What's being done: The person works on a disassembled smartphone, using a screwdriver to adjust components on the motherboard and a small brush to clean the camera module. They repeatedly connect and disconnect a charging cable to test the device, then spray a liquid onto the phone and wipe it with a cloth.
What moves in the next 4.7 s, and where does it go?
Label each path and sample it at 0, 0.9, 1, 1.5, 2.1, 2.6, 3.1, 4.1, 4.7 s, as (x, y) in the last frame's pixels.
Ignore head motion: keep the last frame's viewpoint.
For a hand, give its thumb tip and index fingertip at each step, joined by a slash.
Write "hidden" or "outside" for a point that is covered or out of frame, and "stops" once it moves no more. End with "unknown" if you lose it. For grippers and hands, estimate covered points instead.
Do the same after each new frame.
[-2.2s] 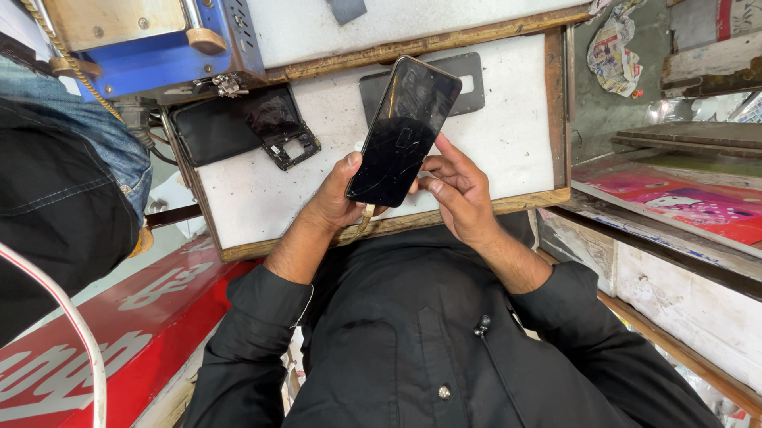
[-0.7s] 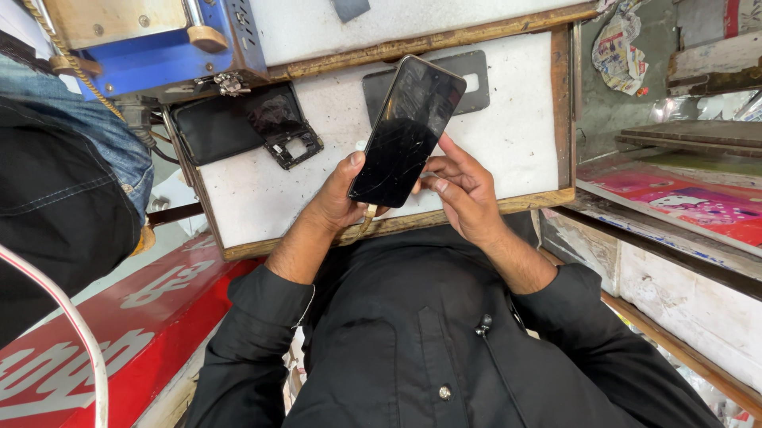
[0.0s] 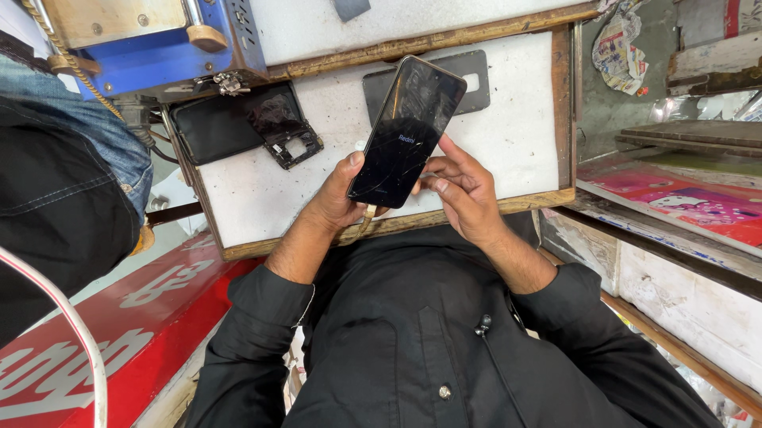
opened smartphone with cracked screen: (407, 131) (406, 130) (409, 134) (417, 165) stops
red screwdriver with white cap: hidden (361, 146) (363, 157) (392, 205) (317, 179) (345, 177) (340, 182) (289, 172) (306, 150)
gold charging cable: (366, 221) (363, 221) (365, 225) (352, 207) (338, 186) stops
left hand: (358, 150)/(411, 165) (356, 146)/(410, 160) (358, 157)/(410, 165) (403, 204)/(405, 154) (333, 174)/(328, 150) (357, 193)/(346, 168) (352, 190)/(353, 176) (312, 175)/(306, 151) (311, 172)/(306, 128)
right hand: (439, 183)/(439, 136) (438, 182)/(445, 128) (442, 179)/(448, 124) (530, 156)/(543, 120) (490, 162)/(483, 142) (471, 177)/(448, 160) (466, 176)/(449, 165) (460, 175)/(447, 156) (456, 176)/(449, 159)

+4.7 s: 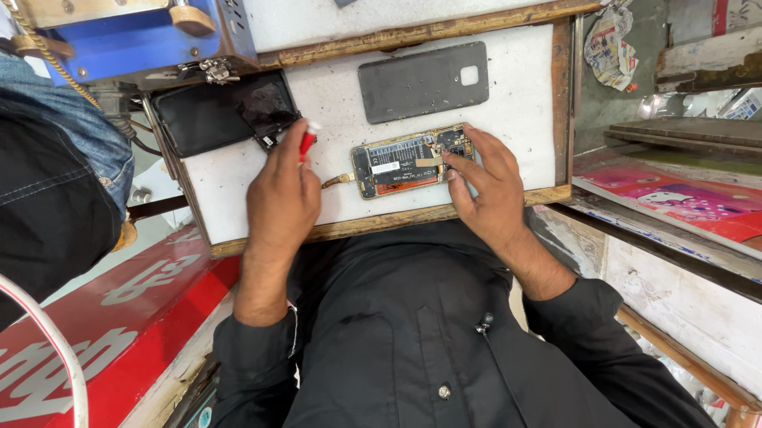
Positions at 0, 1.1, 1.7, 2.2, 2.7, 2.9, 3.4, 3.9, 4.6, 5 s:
opened smartphone with cracked screen: (412, 163) (411, 159) (411, 161) (415, 161) (396, 99) (398, 100) (415, 144) (408, 146) stops
red screwdriver with white cap: (305, 145) (326, 120) stops
gold charging cable: (331, 182) (347, 176) (334, 181) hidden hidden hidden hidden (331, 171) (332, 172) (273, 197)
left hand: (305, 167)/(300, 121) (340, 179)/(328, 157) (325, 171)/(312, 150) (390, 204)/(388, 162) (352, 125)/(353, 105) (354, 125)/(354, 106) (372, 154)/(376, 135) (331, 182)/(331, 158) (337, 181)/(332, 155) (214, 255)/(207, 243)
right hand: (453, 172)/(446, 155) (482, 158)/(477, 139) (479, 160)/(470, 138) (475, 161)/(473, 129) (499, 140)/(499, 107) (494, 143)/(493, 113) (471, 156)/(481, 115) (468, 155)/(478, 119) stops

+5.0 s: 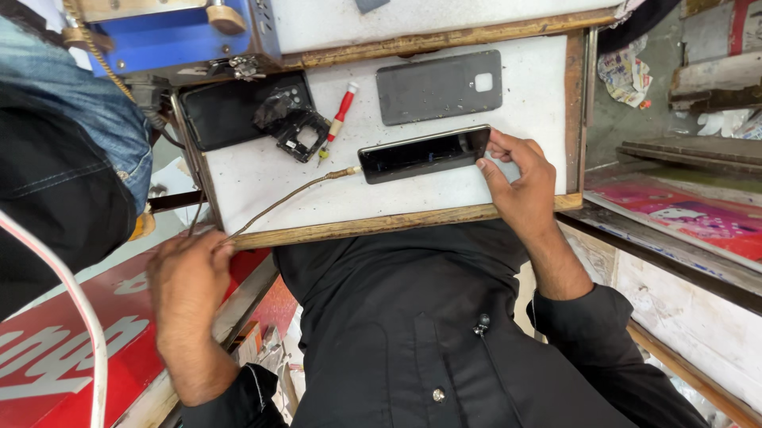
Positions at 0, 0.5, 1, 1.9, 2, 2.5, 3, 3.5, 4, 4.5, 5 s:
opened smartphone with cracked screen: (424, 153) (424, 153) (423, 151) (423, 154) (423, 154) (425, 153) (423, 154) (434, 161) (431, 163) (428, 166) (457, 164)
red screwdriver with white cap: (338, 122) (338, 122) (338, 122) (338, 122) (343, 121) (357, 116) (348, 128) stops
gold charging cable: (292, 194) (301, 136) (259, 189) (259, 189) (259, 189) (259, 189) (259, 189) (259, 189) (262, 199) (254, 208) (243, 208)
black motherboard cover frame: (294, 127) (294, 127) (294, 127) (337, 102) (373, 98) (388, 92) stops
left hand: (231, 247)/(225, 236) (288, 165)/(257, 122) (325, 173)/(318, 150) (338, 119)/(336, 98) (369, 103)/(367, 77) (358, 149)/(356, 130) (367, 158)/(366, 138) (370, 183)/(377, 175) (367, 196)/(365, 180) (367, 187)/(365, 173) (361, 176)/(351, 155)
right hand: (481, 162)/(492, 129) (484, 165)/(493, 128) (483, 163)/(492, 126) (482, 166)/(491, 127) (483, 165)/(493, 128) (482, 165)/(494, 128) (482, 164)/(491, 129) (496, 163)/(497, 156) (508, 177)/(497, 159) (406, 209)/(378, 162) (455, 198)/(471, 155)

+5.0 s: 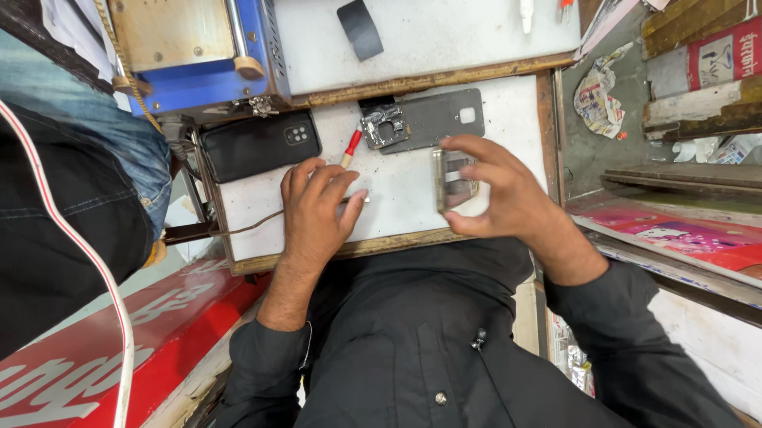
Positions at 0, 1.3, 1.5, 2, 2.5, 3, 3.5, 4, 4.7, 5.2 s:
opened smartphone with cracked screen: (450, 180) (490, 197) (490, 198) (463, 207) (445, 205) (462, 198) (446, 200) stops
gold charging cable: (262, 221) (309, 217) stops
clear spray bottle: hidden outside (435, 138) (391, 239) (401, 266) (390, 217) (401, 240) (436, 235) (441, 231) (439, 229)
left hand: (364, 194)/(354, 176) (479, 15)/outside (424, 163)/(428, 105) (383, 236)/(376, 171) (409, 276)/(392, 207) (395, 216)/(376, 180) (392, 239)/(381, 163) (439, 239)/(447, 196) (441, 235)/(448, 193) (442, 234)/(446, 192)
right hand: (450, 210)/(462, 169) (484, 187)/(467, 168) (481, 189)/(465, 171) (462, 198)/(439, 179) (447, 205)/(425, 175) (460, 195)/(438, 168) (451, 199)/(427, 170) (445, 197)/(427, 168) stops

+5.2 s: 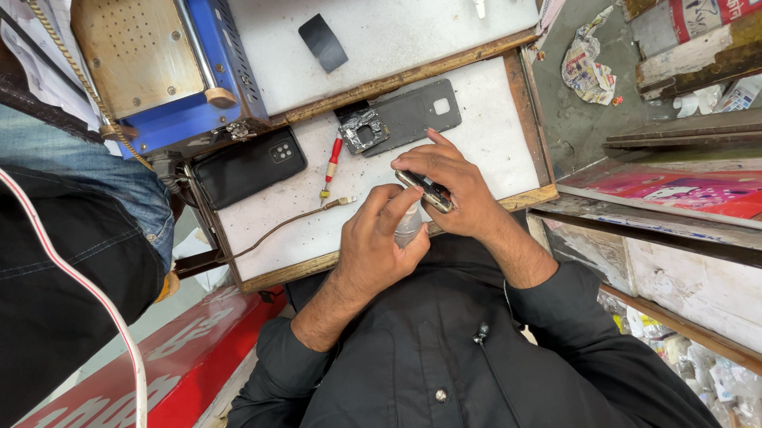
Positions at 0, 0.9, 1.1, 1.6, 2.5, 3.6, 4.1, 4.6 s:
opened smartphone with cracked screen: (424, 190) (444, 183) (447, 182) (442, 187) (441, 192) (430, 199) (430, 193) (443, 196)
clear spray bottle: (407, 222) outside outside stops
left hand: (424, 227)/(415, 185) outside outside outside outside outside outside outside
right hand: (421, 189)/(397, 163) (441, 184)/(414, 158) (444, 185)/(415, 159) (443, 186)/(413, 163) (440, 195)/(412, 169) (426, 203)/(399, 178) (425, 201)/(400, 174) (440, 200)/(415, 174)

